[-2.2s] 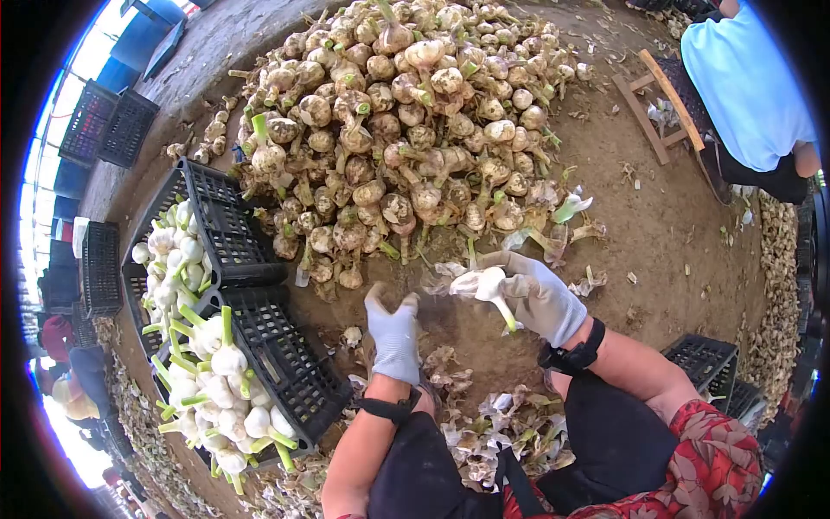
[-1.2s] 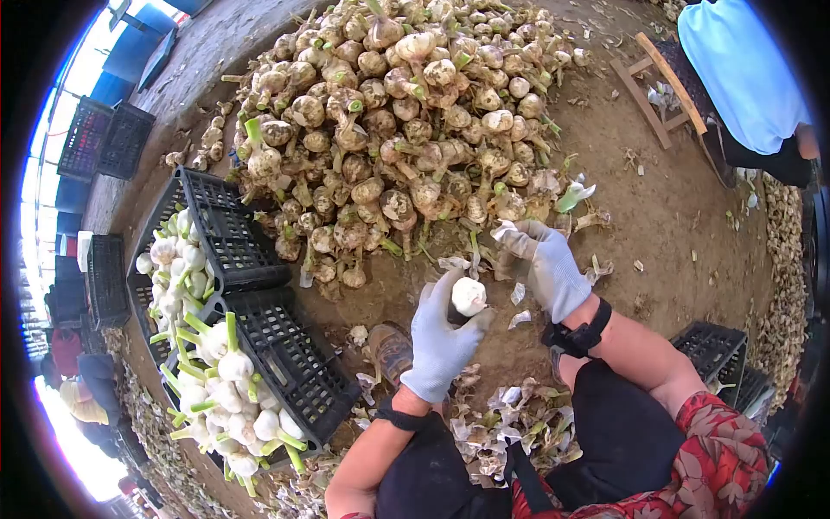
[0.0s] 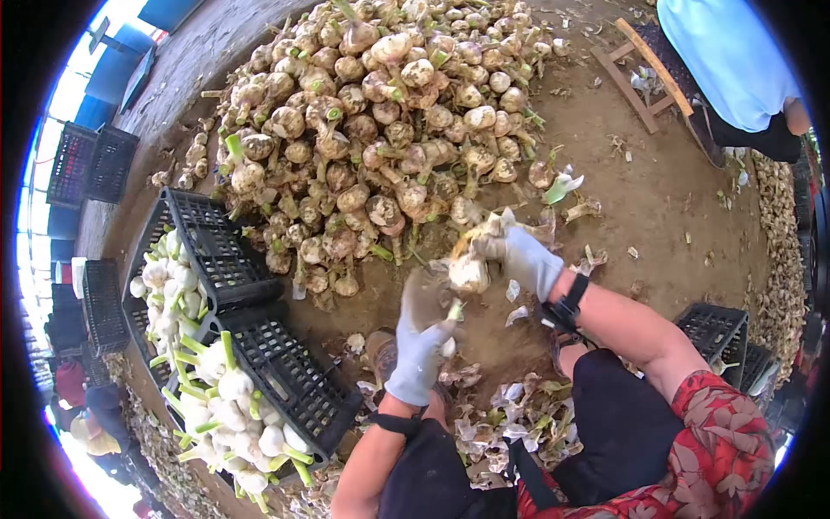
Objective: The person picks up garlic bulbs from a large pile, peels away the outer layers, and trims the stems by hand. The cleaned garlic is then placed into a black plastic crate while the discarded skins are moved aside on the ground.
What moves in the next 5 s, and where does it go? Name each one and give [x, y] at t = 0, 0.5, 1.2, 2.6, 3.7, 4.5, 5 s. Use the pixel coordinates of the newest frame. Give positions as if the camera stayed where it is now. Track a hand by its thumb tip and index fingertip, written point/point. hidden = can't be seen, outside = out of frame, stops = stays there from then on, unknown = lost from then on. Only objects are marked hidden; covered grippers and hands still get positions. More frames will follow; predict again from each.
small garlic bulb with thin stem: [446, 344] [449, 344] [454, 344] [434, 350] [387, 396] hidden hidden
large garlic bulb with thick green stem: [468, 272] [450, 300] [433, 297] [429, 306] [373, 352] hidden hidden
left hand: [453, 318]/[418, 272] [465, 311]/[439, 285] [458, 303]/[427, 275] [427, 317]/[431, 286] [355, 391]/[377, 298] unknown
right hand: [474, 242]/[467, 239] [456, 282]/[447, 276] [456, 290]/[444, 278] [459, 305]/[448, 298] [472, 293]/[463, 275] unknown

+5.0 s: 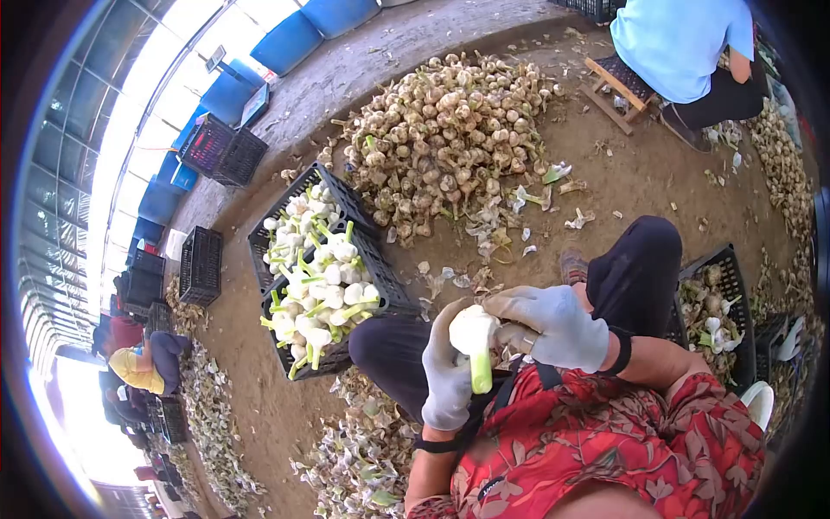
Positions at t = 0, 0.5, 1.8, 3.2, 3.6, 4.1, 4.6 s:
large garlic bulb with thick green stem: [473, 331] [480, 311] [490, 309] [467, 305] [390, 299] [307, 300] hidden
left hand: [497, 347]/[466, 304] [496, 326]/[474, 286] [510, 319]/[475, 288] [436, 304]/[468, 286] [366, 307]/[382, 296] [287, 295]/[296, 290] [397, 344]/[397, 338]
right hand: [503, 337]/[489, 308] [500, 292]/[495, 288] [515, 309]/[508, 293] [488, 325]/[480, 314] [516, 239]/[509, 240] [485, 207]/[481, 209] [461, 224]/[461, 228]

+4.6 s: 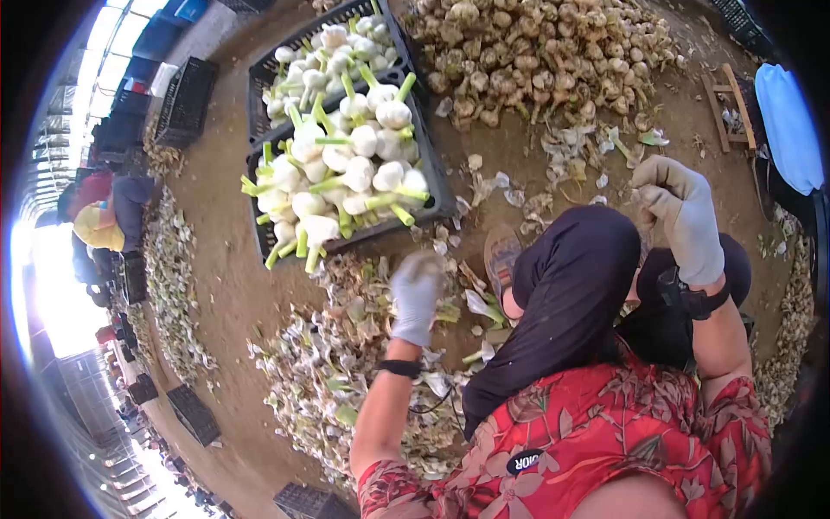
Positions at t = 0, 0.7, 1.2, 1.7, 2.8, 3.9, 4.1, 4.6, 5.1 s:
garlic bulb with short green stem: hidden hidden hidden hidden [563, 125] [645, 286] [636, 302] stops
scrap of dry garlic skin: hidden hidden hidden [574, 55] [609, 47] hidden hidden hidden hidden
left hand: [432, 266]/[434, 257] [421, 390]/[417, 385] [456, 151]/[448, 104] [552, 36]/[555, 39] [591, 22]/[589, 28] [646, 304]/[650, 256] [640, 320]/[642, 276] stops
right hand: [644, 186]/[637, 188] [658, 193]/[650, 188] [633, 158]/[627, 154] [575, 145]/[574, 130] [570, 128]/[573, 119] [650, 274]/[649, 253] [653, 290]/[643, 282] [658, 301]/[649, 279] [649, 296]/[643, 276]

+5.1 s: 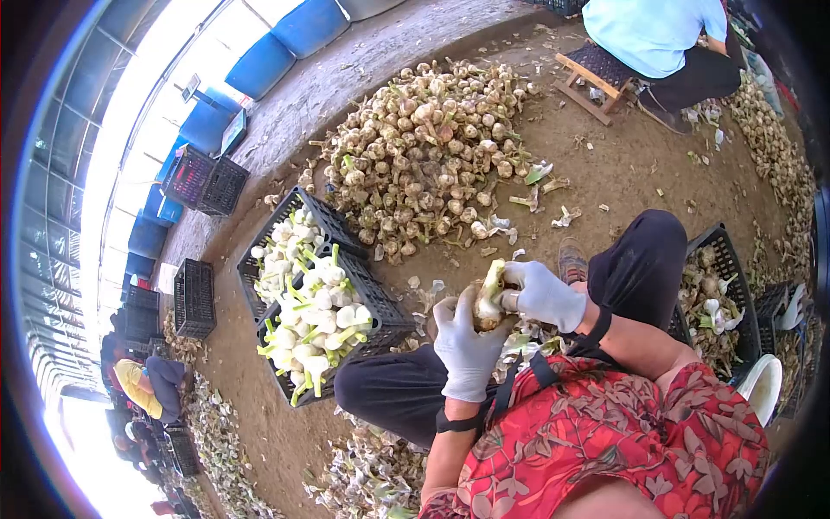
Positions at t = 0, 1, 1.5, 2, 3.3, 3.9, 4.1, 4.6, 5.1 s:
garlic bulb with short green stem: [488, 309] [471, 310] [510, 329] [477, 308] [439, 330] [423, 315] [425, 307] [399, 285] [328, 284]
left hand: [507, 319]/[473, 290] [456, 307]/[469, 295] [492, 323]/[510, 308] [449, 300]/[472, 293] [414, 315]/[427, 309] [429, 303]/[423, 292] [402, 296]/[410, 287] [374, 286]/[384, 277] [346, 278]/[320, 272]
right hand: [497, 300]/[490, 290] [491, 317]/[484, 318] [491, 261]/[489, 264] [488, 290]/[484, 288] [460, 325]/[447, 310] [443, 312]/[434, 299] [447, 322]/[441, 317] [426, 203]/[424, 209] [418, 169]/[420, 169]

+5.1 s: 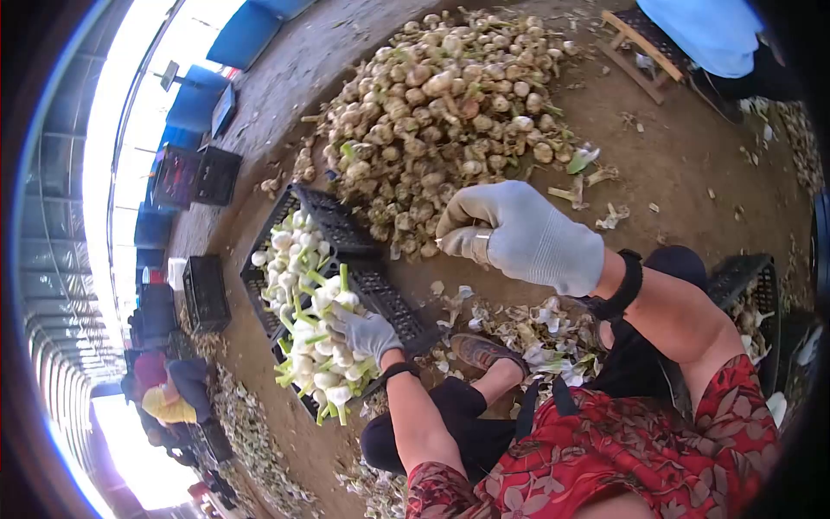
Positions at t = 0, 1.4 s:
left hand: [360, 309]/[329, 307] [527, 341]/[493, 305]
right hand: [452, 247]/[453, 238] [497, 323]/[503, 303]

